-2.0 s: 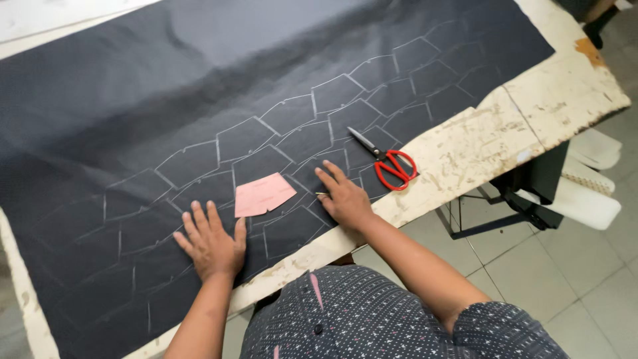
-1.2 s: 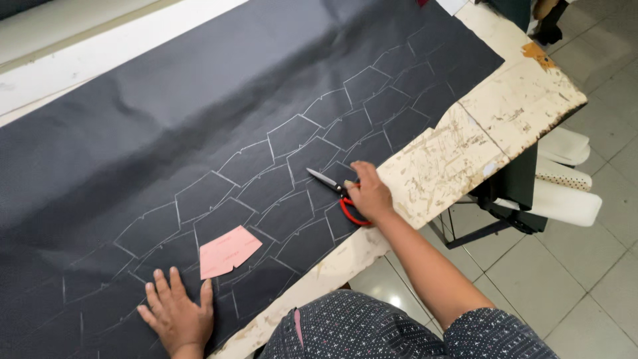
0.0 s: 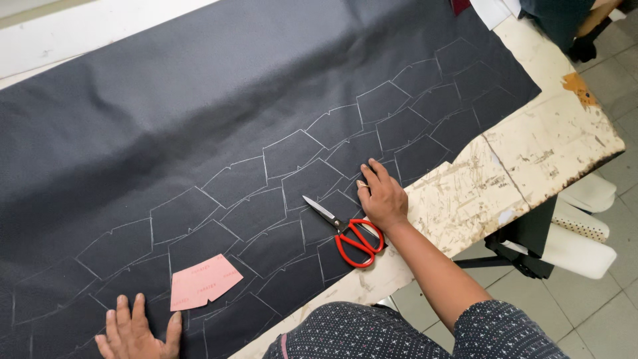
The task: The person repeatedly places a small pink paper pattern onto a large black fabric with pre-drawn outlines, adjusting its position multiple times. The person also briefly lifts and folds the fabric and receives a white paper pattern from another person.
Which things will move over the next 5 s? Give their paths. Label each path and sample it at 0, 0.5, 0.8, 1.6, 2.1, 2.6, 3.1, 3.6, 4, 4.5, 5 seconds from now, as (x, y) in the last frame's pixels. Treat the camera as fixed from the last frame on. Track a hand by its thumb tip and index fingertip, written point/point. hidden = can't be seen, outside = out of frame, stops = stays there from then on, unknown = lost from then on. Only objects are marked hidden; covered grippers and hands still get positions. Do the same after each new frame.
red-handled scissors: (341, 227) (341, 227) (341, 227) (341, 227) (341, 227) (341, 227) (337, 227) (373, 208) (418, 187) (424, 198) (439, 193)
thin gold marking pen: (363, 184) (364, 186) (362, 187) (361, 189) (362, 188) (362, 188) hidden hidden hidden (347, 212) hidden
right hand: (360, 184)/(363, 167) (361, 185)/(364, 168) (360, 186)/(363, 169) (357, 187)/(361, 170) (359, 187)/(362, 170) (360, 189)/(362, 172) (337, 221)/(342, 207) (369, 206)/(375, 200) (404, 189)/(411, 178) (342, 212)/(347, 201) (429, 189)/(442, 185)

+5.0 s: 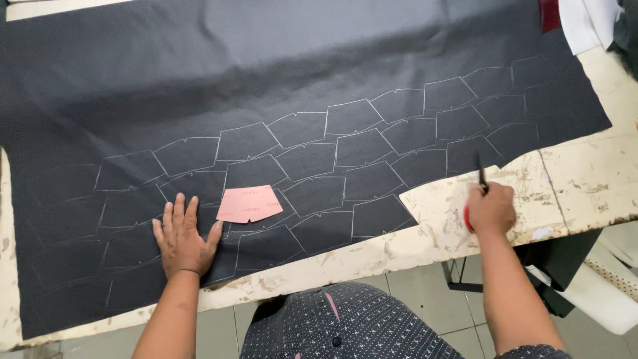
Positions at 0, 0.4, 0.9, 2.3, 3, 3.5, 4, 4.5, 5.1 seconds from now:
red-handled scissors: (483, 189) (505, 194) (350, 212) stops
pink paper pattern: (248, 204) (248, 204) (248, 204) (248, 204) (248, 204) (248, 204) (248, 204) (248, 204) (292, 238)
large black fabric: (294, 125) (294, 125) (294, 125) (294, 125) (297, 131) (300, 136) (303, 147) (318, 150) (321, 148)
thin gold marking pen: hidden hidden hidden hidden hidden hidden hidden (553, 200) (440, 188)
left hand: (220, 223)/(194, 198) (225, 219)/(197, 193) (226, 220)/(199, 195) (250, 257)/(264, 225) (248, 254)/(253, 233) (250, 264)/(255, 242) (252, 291)/(256, 268) (285, 310)/(276, 285) (159, 260)/(148, 237)
right hand: (472, 185)/(486, 187) (487, 183)/(504, 182) (371, 198)/(385, 177) (359, 182)/(367, 170) (509, 140)/(516, 147) (518, 153)/(526, 163) (514, 184)/(519, 191) (531, 194)/(562, 198) (319, 247)/(342, 210)

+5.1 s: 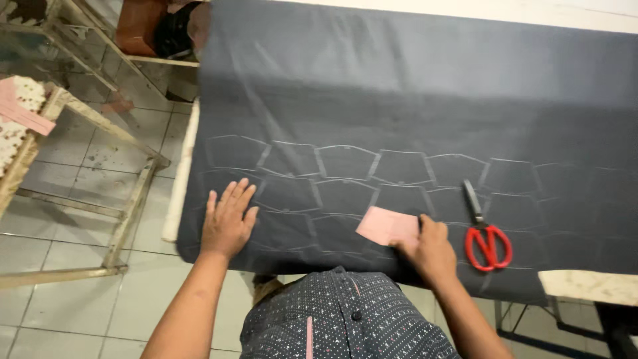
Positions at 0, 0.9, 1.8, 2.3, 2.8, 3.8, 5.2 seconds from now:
pink paper pattern: (389, 227) (277, 201) stops
large black fabric: (429, 150) (429, 150) (393, 155) (393, 185) (401, 177) (425, 204) (381, 114)
thin gold marking pen: (530, 226) (366, 158) (442, 62) (434, 137) (488, 160) (601, 207) (536, 64)
left hand: (255, 210)/(251, 187) (250, 148)/(255, 125) (212, 50)/(214, 49) (229, 157)/(218, 128) (229, 143)/(216, 123) (190, 143)/(176, 112) (205, 72)/(212, 32)
right hand: (394, 244)/(425, 217) (359, 163)/(365, 153) (447, 65)/(452, 53) (445, 137)/(446, 118) (517, 70)/(527, 69) (567, 185)/(566, 200) (524, 69)/(527, 64)

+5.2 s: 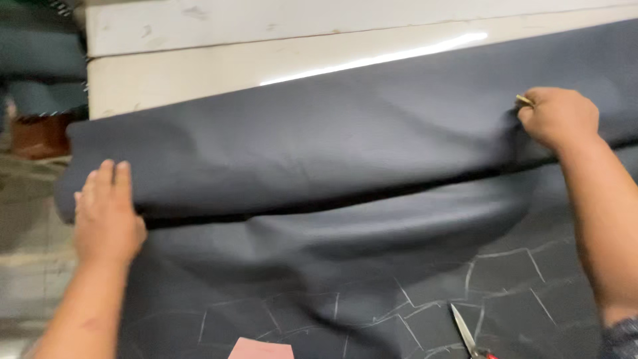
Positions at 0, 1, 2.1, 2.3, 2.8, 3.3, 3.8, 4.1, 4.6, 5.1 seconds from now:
pink paper pattern: (261, 350) (261, 350) (261, 350) (261, 350) (261, 350) (244, 353) outside outside (258, 348) (260, 357)
large black fabric: (354, 209) (276, 191) (356, 237) stops
white paper pattern: hidden (78, 327) outside outside outside outside (107, 355) outside outside hidden
thin gold marking pen: (524, 101) hidden outside outside outside (258, 351) (227, 334) (233, 332) (262, 316) (281, 317)
left hand: (131, 215)/(124, 168) (263, 272)/(246, 252) outside outside outside outside outside outside outside outside
right hand: (510, 110)/(513, 100) (298, 160)/(287, 119) outside outside outside outside/(257, 345) (232, 344)/(230, 333) (233, 339)/(230, 329) (259, 319)/(257, 310) (277, 326)/(282, 311)

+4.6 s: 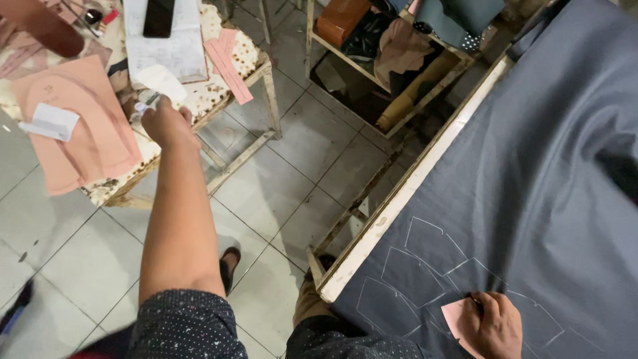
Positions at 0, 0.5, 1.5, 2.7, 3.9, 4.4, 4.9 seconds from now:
pink paper pattern: (461, 320) (473, 331) (495, 339) stops
large black fabric: (538, 224) (538, 224) (590, 326) outside (575, 300) (550, 293) (523, 285)
thin gold marking pen: (477, 301) (509, 319) hidden outside hidden hidden hidden
left hand: (167, 92)/(161, 96) (397, 277)/(405, 251) (349, 270)/(337, 247) outside outside outside outside
right hand: (469, 301)/(476, 295) (499, 321)/(512, 315) outside outside outside outside outside

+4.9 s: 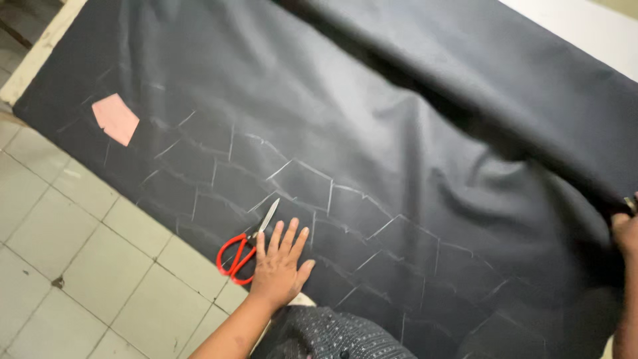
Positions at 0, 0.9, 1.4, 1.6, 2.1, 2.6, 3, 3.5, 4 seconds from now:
red-handled scissors: (252, 239) (268, 233) (262, 160) (270, 127) (253, 128) stops
pink paper pattern: (116, 119) (116, 119) (116, 119) (116, 119) (119, 121) (141, 133) (141, 135) (144, 54) (150, 47)
large black fabric: (349, 165) (347, 98) (347, 98) (347, 98) (305, 122) (248, 91) (244, 84) (205, 80) (182, 70)
thin gold marking pen: hidden hidden hidden (296, 131) (156, 148) (182, 159) hidden hidden hidden
left hand: (313, 263)/(305, 228) (128, 259)/(127, 239) (130, 162)/(125, 133) (102, 132)/(101, 113) (88, 93)/(79, 77) (105, 100)/(113, 74) (160, 33)/(170, 8) (127, 63)/(133, 37) (105, 45)/(114, 30)
right hand: (598, 203)/(616, 199) (269, 237)/(308, 214) (272, 167)/(289, 169) (281, 133)/(299, 135) (141, 154)/(168, 132) (162, 161)/(190, 150) (161, 162)/(185, 154) (175, 71)/(185, 75) (185, 65)/(193, 68)

